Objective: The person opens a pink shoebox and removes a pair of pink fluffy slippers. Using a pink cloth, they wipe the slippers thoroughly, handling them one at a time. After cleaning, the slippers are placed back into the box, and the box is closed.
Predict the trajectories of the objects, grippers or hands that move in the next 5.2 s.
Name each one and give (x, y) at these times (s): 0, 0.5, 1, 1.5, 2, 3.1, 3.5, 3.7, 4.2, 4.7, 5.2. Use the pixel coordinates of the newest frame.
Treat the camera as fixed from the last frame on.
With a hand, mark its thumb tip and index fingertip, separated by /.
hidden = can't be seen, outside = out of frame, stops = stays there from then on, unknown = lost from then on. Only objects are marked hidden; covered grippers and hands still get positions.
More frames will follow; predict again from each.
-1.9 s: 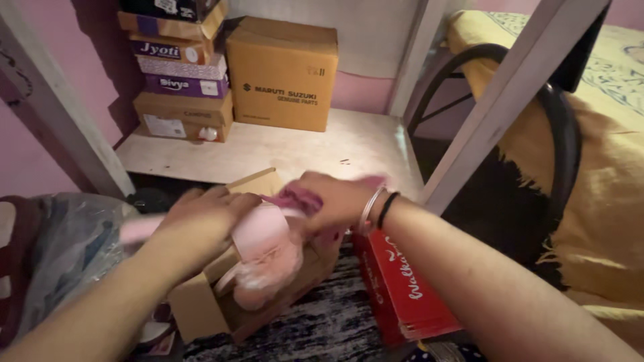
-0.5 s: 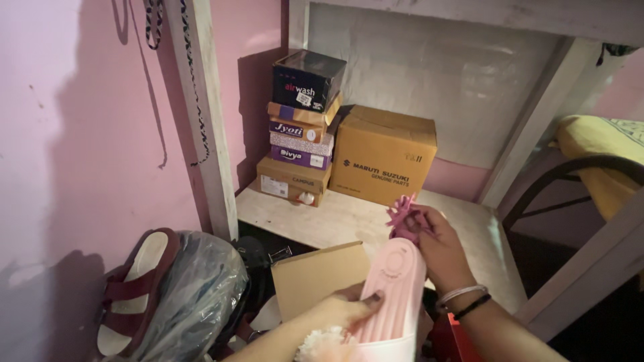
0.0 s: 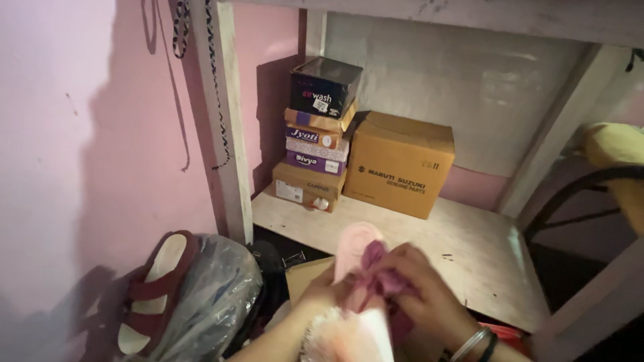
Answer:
pink pom-pom slipper: (354, 302) (377, 302) (396, 313) (379, 323) (361, 300) (372, 296) (368, 303) (361, 287) (338, 250) (328, 274) (333, 250)
dark pink cloth: (382, 282) (385, 292) (407, 245) (418, 301) (406, 330) (424, 337) (411, 309) (415, 310) (361, 280) (384, 263) (340, 344)
left hand: (355, 275)/(357, 267) (364, 271)/(361, 247) (384, 280)/(377, 254) (373, 294)/(368, 268) (351, 254)/(346, 236) (361, 283)/(302, 233) (367, 279)/(379, 290) (353, 264)/(372, 266) (325, 242)/(352, 235) (343, 240)/(367, 241) (308, 242)/(331, 237)
right hand: (399, 290)/(377, 271) (391, 309)/(375, 283) (410, 264)/(404, 240) (410, 264)/(415, 244) (392, 273)/(380, 273) (397, 288)/(398, 267) (380, 290)/(384, 267) (428, 230)/(400, 236) (367, 334)/(352, 278) (393, 265)/(395, 226) (357, 353)/(339, 330)

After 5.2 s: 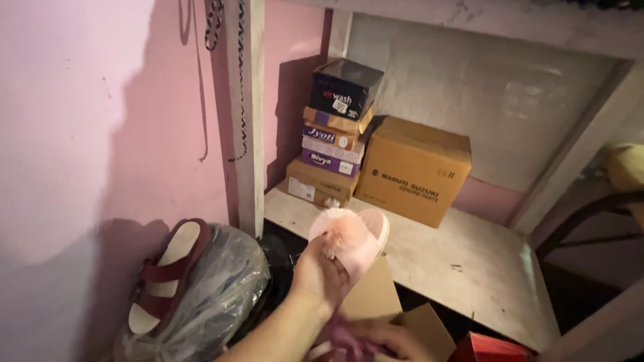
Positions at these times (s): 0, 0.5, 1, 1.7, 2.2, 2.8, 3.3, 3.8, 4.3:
pink pom-pom slipper: (347, 246) (403, 278) (437, 279) (378, 313) (352, 318) (363, 342) (390, 316) (376, 346) (353, 357)
pink pom-pom slipper: (370, 350) (370, 350) (370, 350) (370, 350) (370, 350) (370, 350) (370, 350) (348, 304) (352, 256)
dark pink cloth: (347, 340) outside outside outside outside outside outside stops
left hand: (324, 236)/(346, 233) (376, 254)/(399, 260) (387, 299)/(396, 280) (364, 303)/(360, 291) (330, 300)/(324, 300) (333, 316)/(327, 319) (360, 321)/(360, 342) outside (342, 302)/(346, 296)
right hand: (364, 350)/(347, 326) (401, 316)/(400, 302) (447, 301)/(449, 279) (404, 328)/(398, 313) outside/(396, 359) outside (440, 358)/(427, 324) outside/(395, 358) outside

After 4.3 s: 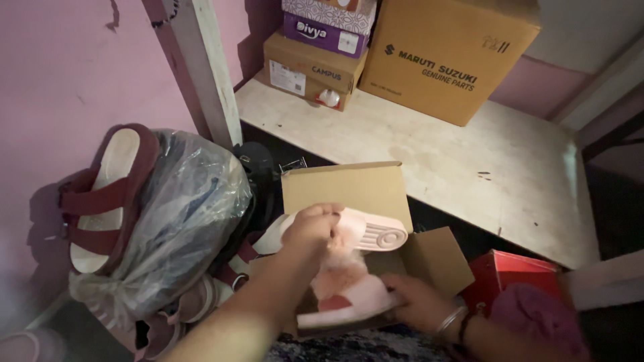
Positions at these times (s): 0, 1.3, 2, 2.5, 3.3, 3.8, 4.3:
pink pom-pom slipper: (349, 300) (356, 323) stops
pink pom-pom slipper: (345, 231) outside outside (543, 234) (477, 185) (566, 196) (376, 139)
dark pink cloth: (533, 320) (533, 320) (533, 320) (524, 320) (421, 220) (458, 161) (398, 222)
left hand: (336, 220)/(342, 212) (490, 219)/(465, 222) (513, 249)/(483, 220) (463, 199)/(441, 176) (394, 161)/(402, 137) (443, 168)/(432, 142) (352, 127)/(363, 113)
right hand: (391, 314)/(373, 283) (460, 277)/(444, 237) (551, 237)/(511, 230) (505, 322)/(508, 309) (427, 242)/(412, 190) (461, 147)/(447, 149) (424, 227)/(398, 201)

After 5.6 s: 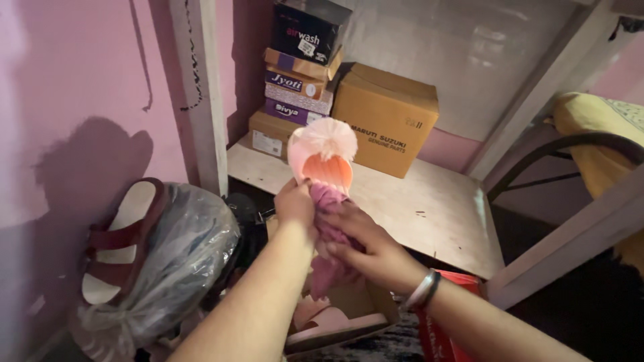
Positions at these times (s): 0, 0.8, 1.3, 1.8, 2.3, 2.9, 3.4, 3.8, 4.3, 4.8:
pink pom-pom slipper: (324, 181) (357, 204) (360, 204) (345, 204) (372, 226) (376, 232) (378, 232) (396, 234) (406, 219) (418, 205)
dark pink cloth: (330, 233) (403, 232) (402, 189) (380, 187) (414, 180) (426, 206) (436, 202) (436, 200) (452, 181) (478, 169)
left hand: (309, 179)/(314, 172) (339, 194)/(346, 191) (352, 200)/(371, 209) (342, 199)/(355, 205) (355, 213)/(349, 209) (369, 216)/(364, 208) (366, 217)/(359, 207) (378, 228)/(370, 218) (387, 214)/(377, 205) (391, 210)/(388, 187)
right hand: (335, 251)/(323, 218) (408, 215)/(398, 200) (402, 204)/(402, 174) (369, 220)/(373, 184) (415, 206)/(403, 186) (392, 212)/(387, 187) (386, 213)/(380, 195) (432, 192)/(433, 178) (435, 179)/(434, 166) (462, 164)/(462, 157)

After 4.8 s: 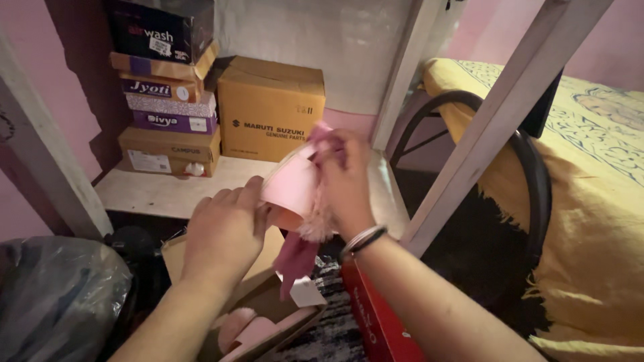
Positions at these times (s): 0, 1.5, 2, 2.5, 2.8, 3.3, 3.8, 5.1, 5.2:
pink pom-pom slipper: (292, 196) (258, 233) (250, 237) (216, 257) (219, 261) (217, 245) (254, 254) (265, 264) (266, 268)
dark pink cloth: (324, 151) (299, 169) (289, 172) (276, 217) (281, 210) (298, 258) (313, 241) (263, 207) (260, 210)
left hand: (264, 209)/(258, 185) (227, 220)/(226, 205) (227, 225)/(229, 210) (201, 234)/(207, 218) (206, 243)/(216, 230) (193, 232)/(200, 215) (220, 253)/(228, 216) (233, 201)/(223, 199) (235, 204)/(224, 201)
right hand: (322, 147)/(324, 139) (312, 173)/(302, 154) (307, 220)/(287, 190) (304, 265)/(288, 249) (287, 255)/(267, 225) (317, 217)/(315, 213) (276, 215)/(279, 198) (254, 234)/(252, 212) (259, 231)/(257, 203)

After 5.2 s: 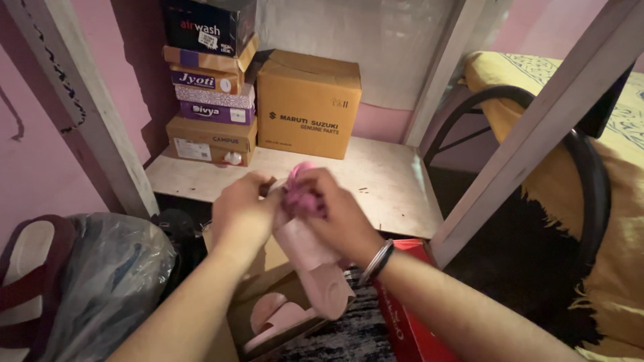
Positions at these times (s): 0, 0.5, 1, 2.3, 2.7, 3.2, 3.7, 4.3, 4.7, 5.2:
pink pom-pom slipper: (307, 249) (307, 244) (317, 233) (295, 194) (276, 232) (290, 235) (292, 223) (287, 213) (269, 170) (282, 181)
dark pink cloth: (305, 193) (305, 193) (353, 196) (326, 222) (300, 216) (322, 230) (326, 206) (309, 240) (267, 246) (299, 251)
left hand: (281, 186)/(270, 183) (284, 177)/(276, 173) (292, 173)/(284, 163) (276, 200)/(273, 187) (267, 193)/(269, 186) (279, 181)/(289, 180) (209, 158)/(291, 177) (209, 142)/(287, 173) (167, 149)/(266, 157) (230, 152)/(251, 164)
right hand: (303, 214)/(302, 186) (310, 207)/(304, 186) (350, 182)/(350, 170) (342, 168)/(346, 168) (292, 214)/(295, 177) (323, 177)/(312, 158) (329, 184)/(327, 159) (310, 190)/(334, 150) (251, 271)/(282, 199) (303, 218)/(307, 182)

